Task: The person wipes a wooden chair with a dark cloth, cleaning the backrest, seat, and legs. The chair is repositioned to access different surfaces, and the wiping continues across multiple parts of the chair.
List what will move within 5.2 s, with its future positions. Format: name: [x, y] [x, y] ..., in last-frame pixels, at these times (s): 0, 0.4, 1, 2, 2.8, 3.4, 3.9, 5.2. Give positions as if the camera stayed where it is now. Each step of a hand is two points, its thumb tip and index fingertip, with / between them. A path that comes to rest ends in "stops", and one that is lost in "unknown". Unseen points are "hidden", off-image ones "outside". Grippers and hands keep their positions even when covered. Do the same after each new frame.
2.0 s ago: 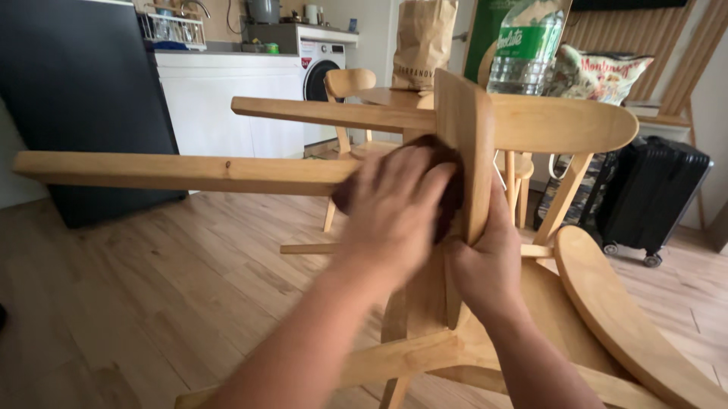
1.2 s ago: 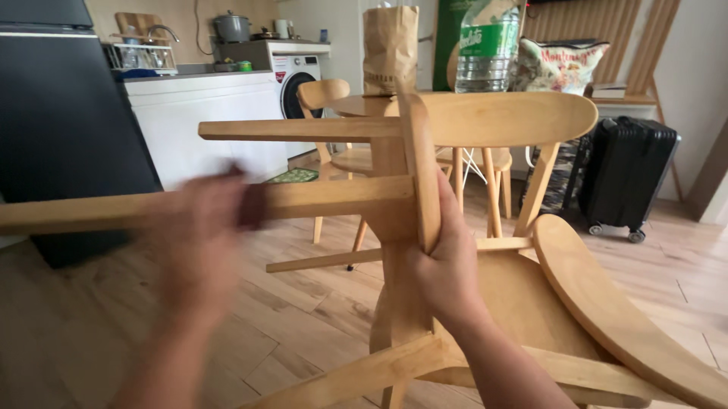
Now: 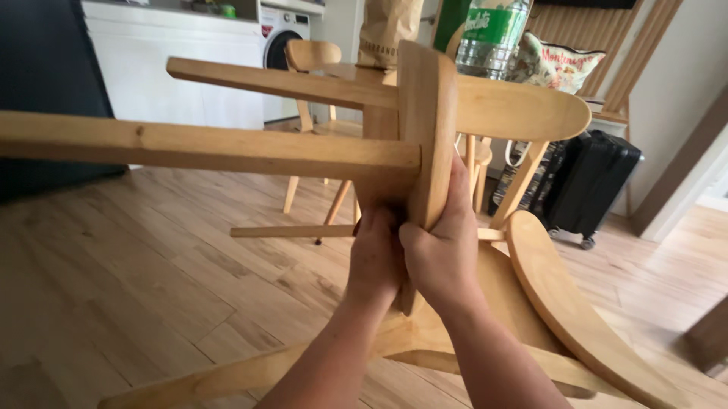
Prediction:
dark maroon cloth: [381, 216] [368, 211] [377, 226] [179, 361] [331, 327] [356, 342] [229, 357] [352, 287]
light wooden chair: [409, 199] [412, 194] [403, 205] [383, 229] [397, 217] [399, 225] [385, 221] [396, 223]
left hand: [399, 234]/[398, 220] [403, 233]/[396, 208] [397, 269]/[384, 246] [215, 369]/[210, 364] [348, 349]/[344, 330] [337, 348]/[333, 345] [231, 355]/[230, 362] [341, 283]/[349, 284]
right hand: [414, 221]/[436, 142] [412, 224]/[436, 138] [414, 222]/[457, 160] [426, 251]/[448, 219] [400, 262]/[374, 260] [403, 260]/[381, 258] [406, 268]/[378, 256] [391, 259]/[376, 253]

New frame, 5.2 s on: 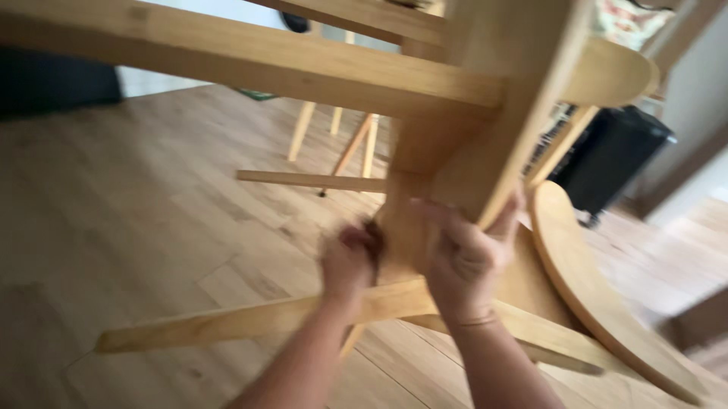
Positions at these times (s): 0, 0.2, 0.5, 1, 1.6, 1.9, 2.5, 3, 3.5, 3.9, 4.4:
dark maroon cloth: [369, 241] [390, 180] [381, 246] [345, 260] [526, 62] [152, 29] [348, 62] [252, 109] [328, 101] [444, 27] outside
light wooden chair: [446, 170] [448, 165] [441, 170] [459, 177] [475, 177] [470, 170] [475, 166] [469, 163] [474, 163] [482, 157] [521, 143]
left hand: [358, 237]/[366, 238] [383, 189]/[385, 168] [400, 239]/[386, 229] [339, 258]/[341, 219] [497, 78]/[493, 37] [177, 55]/outside outside [296, 5]/[279, 23] [313, 126]/[319, 54] outside outside
right hand: [433, 212]/[420, 204] [436, 208]/[416, 203] [435, 211]/[415, 203] [442, 218]/[424, 210] [464, 225]/[443, 235] [462, 234]/[442, 235] [455, 227]/[430, 222] [456, 225]/[442, 233] [468, 206]/[448, 207] [499, 163]/[570, 61] [515, 156]/[607, 19]

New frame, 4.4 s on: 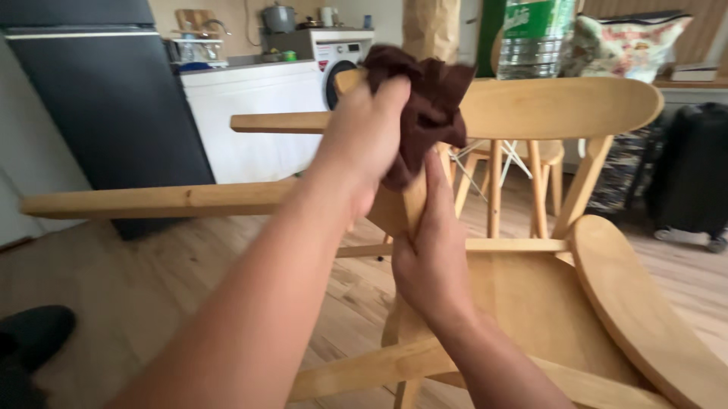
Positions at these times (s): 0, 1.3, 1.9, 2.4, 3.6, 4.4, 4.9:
dark maroon cloth: [423, 108] [334, 165] [364, 145] [401, 100] [360, 91] [393, 91] [381, 90]
light wooden chair: [407, 222] [397, 180] [364, 80] [394, 65] [391, 98] [387, 97] [392, 102]
left hand: [403, 78]/[424, 90] [318, 183]/[314, 149] [350, 146]/[367, 141] [413, 80]/[433, 111] [360, 86]/[361, 91] [377, 99]/[382, 87] [377, 101]/[375, 86]
right hand: [413, 229]/[436, 144] [411, 217]/[420, 171] [368, 86]/[406, 55] [389, 59]/[392, 54] [393, 69]/[412, 63] [393, 67]/[412, 59] [395, 73]/[414, 65]

